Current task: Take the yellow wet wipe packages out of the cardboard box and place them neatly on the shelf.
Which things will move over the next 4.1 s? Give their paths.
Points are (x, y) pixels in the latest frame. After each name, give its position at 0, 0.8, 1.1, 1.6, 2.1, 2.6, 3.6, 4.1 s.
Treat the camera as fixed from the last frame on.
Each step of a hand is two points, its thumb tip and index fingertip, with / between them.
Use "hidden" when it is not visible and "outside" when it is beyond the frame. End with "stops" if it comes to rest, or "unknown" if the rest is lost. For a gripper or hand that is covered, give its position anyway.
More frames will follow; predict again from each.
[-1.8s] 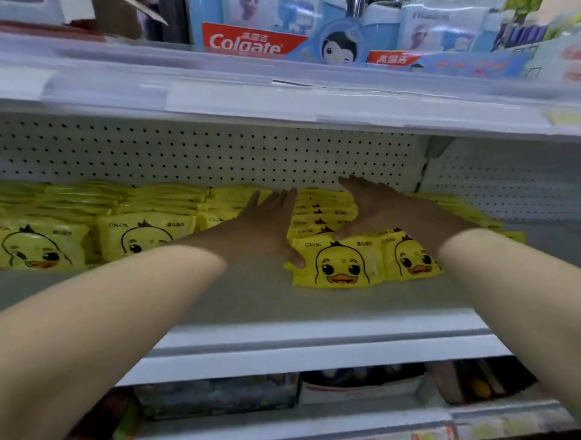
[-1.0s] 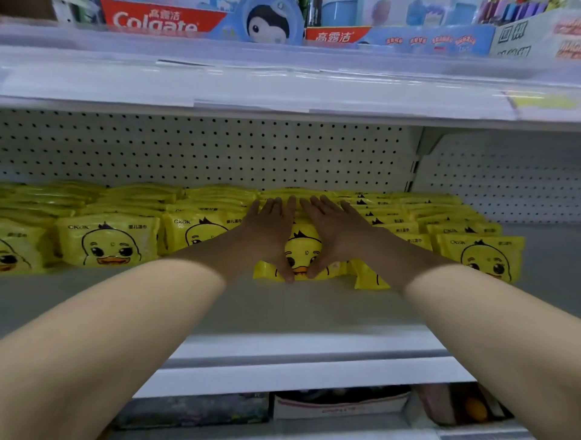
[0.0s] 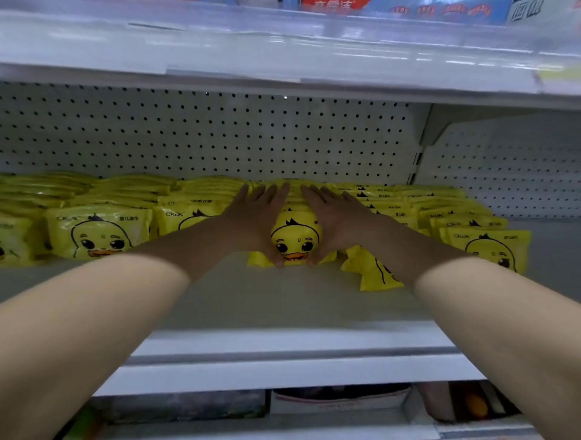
yellow duck wet wipe pack: (386, 270) (386, 270) (386, 270) (386, 270) (407, 267) (399, 251) (377, 229) (380, 232)
left hand: (277, 266)/(283, 182) (280, 262)/(287, 180) (282, 259)/(289, 178) (262, 265)/(284, 181) (379, 260)/(363, 189) (379, 279)/(374, 199) (358, 255)/(354, 182) (358, 257)/(360, 178)
right hand: (311, 265)/(306, 185) (298, 259)/(306, 183) (297, 255)/(305, 182) (315, 259)/(310, 181) (394, 244)/(390, 170) (401, 275)/(386, 203) (383, 252)/(376, 180) (386, 253)/(379, 176)

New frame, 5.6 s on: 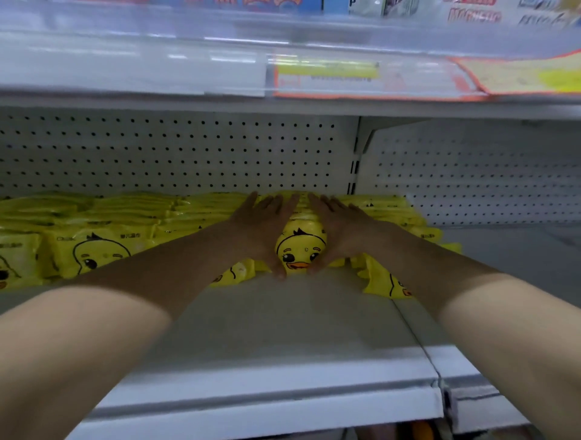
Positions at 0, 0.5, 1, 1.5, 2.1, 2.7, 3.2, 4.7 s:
yellow duck wet wipe pack: (300, 249) (298, 244) (317, 241) stops
yellow duck wet wipe pack: (409, 272) (409, 272) (409, 272) (414, 270) (393, 248) stops
left hand: (281, 278)/(296, 192) (277, 270)/(297, 192) (328, 273)/(322, 184) (402, 295)/(389, 209) (381, 270)/(373, 194) (376, 270)/(376, 188) (372, 267)/(366, 187) (364, 268)/(375, 192)
right hand: (311, 272)/(312, 191) (307, 267)/(310, 191) (359, 246)/(370, 174) (437, 295)/(408, 214) (407, 268)/(389, 193) (406, 268)/(393, 190) (402, 271)/(396, 192) (400, 267)/(390, 194)

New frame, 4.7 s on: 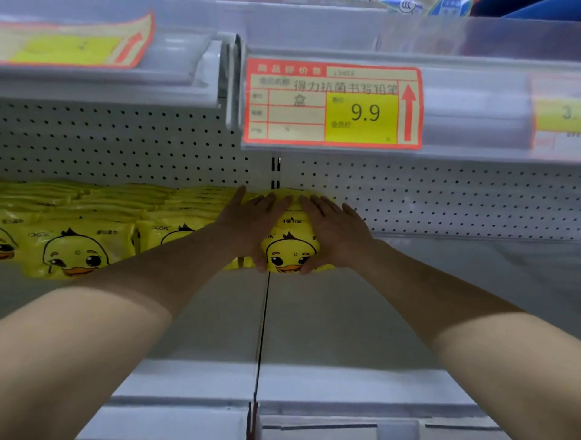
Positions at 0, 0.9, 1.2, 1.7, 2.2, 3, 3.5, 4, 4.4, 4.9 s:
left hand: (263, 273)/(286, 192) (286, 271)/(301, 192) (286, 275)/(299, 187) (270, 272)/(286, 189) (313, 222)/(304, 198) (308, 208)/(296, 188) unknown
right hand: (300, 275)/(303, 195) (301, 265)/(313, 194) (300, 268)/(309, 195) (308, 272)/(310, 197) (332, 192)/(332, 199) (313, 176)/(319, 181) (302, 208)/(313, 189) (291, 259)/(294, 197) (328, 238)/(329, 221) (321, 245)/(317, 233)

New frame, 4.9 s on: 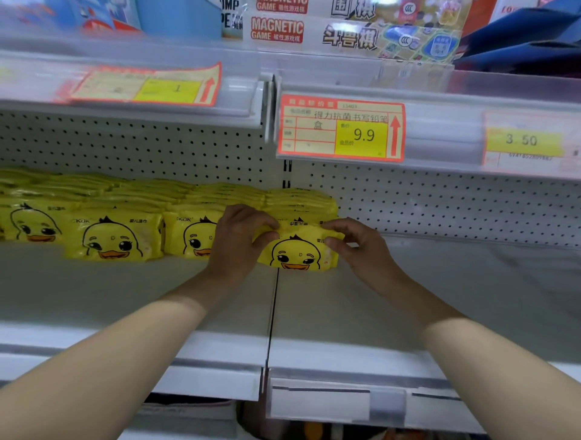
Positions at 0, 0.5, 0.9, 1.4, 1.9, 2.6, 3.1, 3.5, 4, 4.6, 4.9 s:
left hand: (278, 233)/(274, 227) (279, 234)/(276, 223) (278, 233)/(276, 226) (270, 236)/(270, 225) (271, 237)/(270, 227) (282, 240)/(280, 236) (289, 235)/(275, 215) (291, 265)/(292, 198) (280, 267)/(291, 195) (286, 261)/(291, 195) (285, 258)/(289, 195)
right hand: (326, 239)/(324, 228) (321, 243)/(322, 234) (323, 240)/(323, 235) (323, 242)/(322, 234) (322, 243)/(322, 237) (322, 242)/(322, 237) (305, 237)/(315, 206) (298, 269)/(309, 202) (306, 269)/(313, 200) (313, 264)/(316, 199) (295, 253)/(305, 202)

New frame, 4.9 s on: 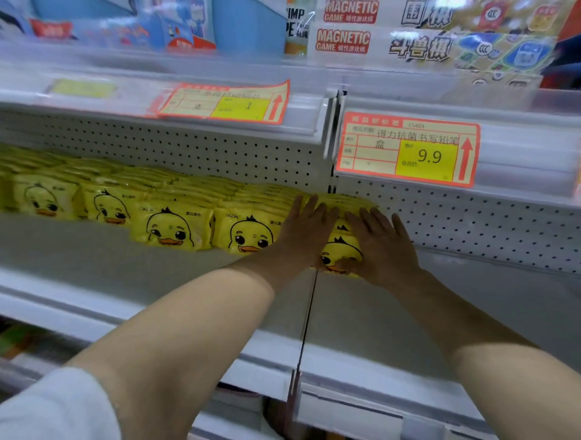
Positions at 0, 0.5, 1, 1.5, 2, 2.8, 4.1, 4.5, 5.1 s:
yellow duck wet wipe pack: (170, 226) (170, 226) (170, 226) (170, 226) (180, 225) (166, 232) (185, 219) stops
yellow duck wet wipe pack: (109, 205) (109, 205) (109, 205) (109, 205) (109, 205) (109, 205) (107, 209) (90, 210) (88, 213)
left hand: (323, 264)/(333, 201) (256, 281)/(252, 206) (12, 325)/(21, 238) (124, 258)/(122, 185) (161, 242)/(180, 177) (129, 235)/(137, 199) (93, 222)/(103, 165) (65, 197)/(73, 188) (74, 199)/(73, 194)
right hand: (334, 261)/(350, 209) (282, 266)/(308, 212) (98, 297)/(166, 252) (153, 255)/(181, 191) (167, 242)/(191, 183) (152, 243)/(174, 217) (104, 218)/(123, 172) (103, 202)/(113, 193) (107, 210)/(107, 204)

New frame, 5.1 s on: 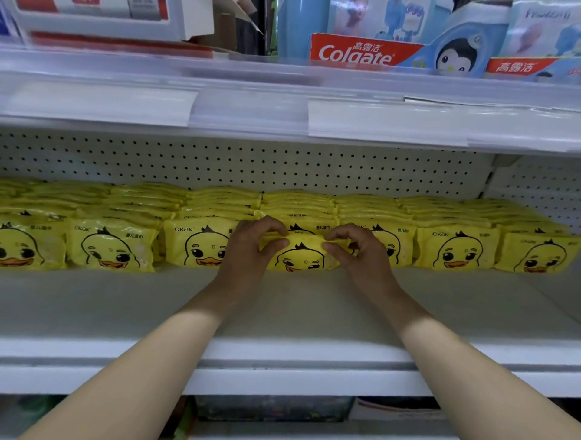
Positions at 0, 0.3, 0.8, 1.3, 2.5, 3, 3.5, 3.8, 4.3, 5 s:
left hand: (288, 241)/(287, 235) (286, 242)/(284, 238) (295, 245)/(293, 242) (297, 244)/(297, 236) (296, 235)/(296, 226) (293, 269)/(286, 196) (289, 266)/(287, 194) (250, 266)/(250, 189) (202, 262)/(194, 188) outside/(21, 344)
right hand: (324, 247)/(327, 240) (328, 245)/(330, 243) (325, 248)/(326, 244) (322, 244)/(325, 241) (323, 235)/(325, 223) (291, 267)/(305, 202) (293, 264)/(303, 199) (270, 258)/(290, 193) (216, 258)/(231, 196) (180, 398)/(208, 307)

